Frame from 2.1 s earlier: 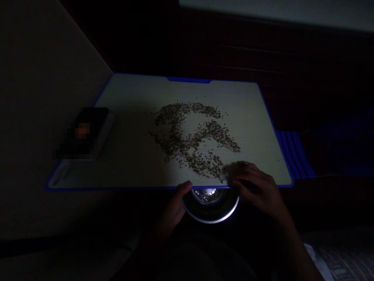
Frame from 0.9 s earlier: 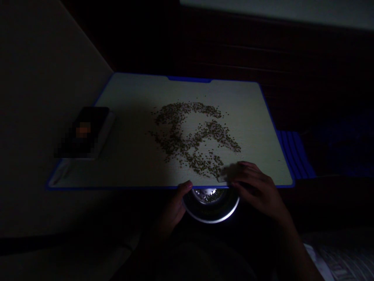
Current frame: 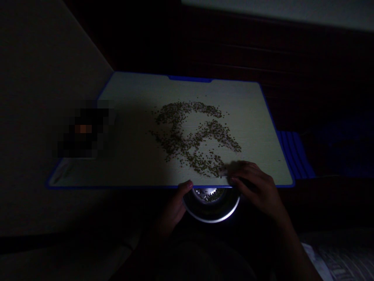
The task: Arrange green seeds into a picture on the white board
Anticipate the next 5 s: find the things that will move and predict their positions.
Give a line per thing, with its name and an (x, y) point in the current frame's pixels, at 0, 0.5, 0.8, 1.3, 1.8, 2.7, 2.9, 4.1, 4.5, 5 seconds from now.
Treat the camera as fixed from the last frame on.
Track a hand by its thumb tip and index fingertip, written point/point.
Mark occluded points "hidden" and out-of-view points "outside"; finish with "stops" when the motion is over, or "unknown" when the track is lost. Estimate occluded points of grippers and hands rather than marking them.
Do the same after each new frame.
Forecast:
small clear plastic spoon: (226, 169) (225, 172) (224, 173) (222, 179) (223, 173) (224, 170) (223, 172) (220, 179) (219, 181) (223, 172)
right hand: (234, 182)/(229, 178) (234, 184)/(229, 181) (234, 186)/(230, 184) (234, 188)/(230, 187) (234, 185)/(230, 183) (233, 181)/(228, 178) (233, 182)/(227, 179) (231, 188)/(227, 188) (232, 188)/(227, 188) (233, 183)/(228, 181)

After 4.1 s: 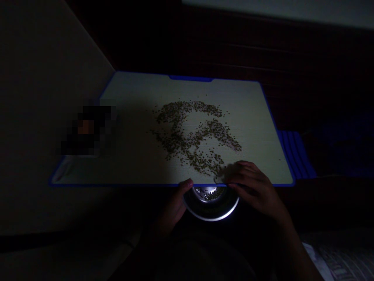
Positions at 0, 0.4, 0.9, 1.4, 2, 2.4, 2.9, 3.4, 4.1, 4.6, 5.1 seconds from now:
small clear plastic spoon: (220, 178) (219, 180) (223, 171) (222, 171) (220, 176) (219, 179) (221, 173) (221, 169) (221, 171) (220, 174) (219, 177)
right hand: (231, 186)/(227, 186) (232, 187)/(227, 187) (232, 182)/(228, 180) (230, 182)/(225, 181) (230, 186)/(225, 185) (230, 188)/(224, 186) (231, 184)/(226, 182) (231, 181)/(225, 177) (231, 181)/(222, 178) (234, 183)/(225, 182) (233, 186)/(226, 186)

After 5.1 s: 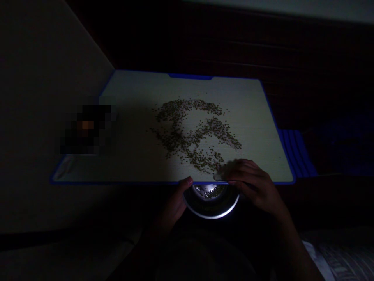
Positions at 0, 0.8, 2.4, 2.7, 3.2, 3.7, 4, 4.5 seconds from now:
small clear plastic spoon: (219, 175) (219, 177) (221, 168) (220, 170) (220, 172) (218, 175) (216, 177) (226, 167)
right hand: (232, 183)/(226, 184) (231, 186)/(227, 185) (228, 179)/(223, 174) (227, 180)/(221, 176) (228, 182)/(221, 180) (227, 184)/(221, 183) (226, 186)/(222, 184) (231, 177)/(226, 172)

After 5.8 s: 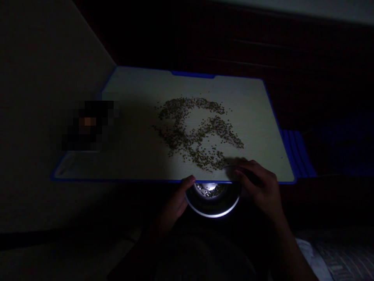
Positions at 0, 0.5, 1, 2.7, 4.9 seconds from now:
small clear plastic spoon: (230, 166) (230, 166) (230, 165) (226, 168) (220, 173)
right hand: (236, 173)/(232, 169) (237, 174)/(233, 167) (237, 173)/(233, 167) (234, 179)/(229, 174) (230, 183)/(225, 181)

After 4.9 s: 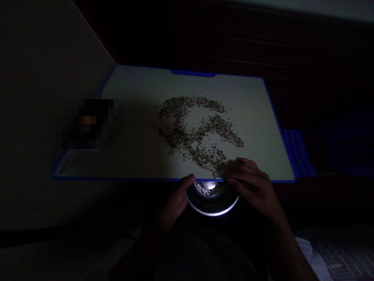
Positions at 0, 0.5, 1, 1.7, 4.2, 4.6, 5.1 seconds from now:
small clear plastic spoon: (220, 172) (218, 174) (216, 174) (230, 166) (232, 164) (231, 167) (235, 161)
right hand: (230, 182)/(225, 179) (229, 183)/(223, 182) (227, 182)/(221, 182) (235, 175)/(231, 172) (238, 172)/(235, 168) (240, 175)/(237, 171) (241, 167)/(240, 163)

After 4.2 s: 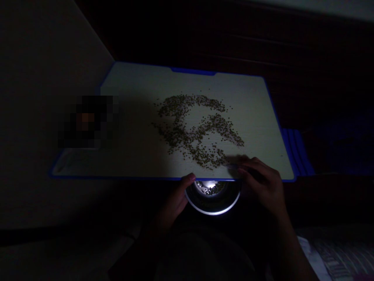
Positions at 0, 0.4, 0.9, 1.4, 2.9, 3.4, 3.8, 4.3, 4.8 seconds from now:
small clear plastic spoon: (232, 163) (231, 166) (235, 160) (234, 163) (230, 167) (228, 169) (226, 172) (225, 173) (230, 165)
right hand: (239, 172)/(236, 167) (240, 174)/(237, 170) (241, 166)/(240, 162) (242, 170)/(238, 165) (242, 176)/(238, 171) (239, 179)/(235, 174) (238, 180)/(233, 176) (237, 182)/(233, 178) (238, 172)/(234, 170)

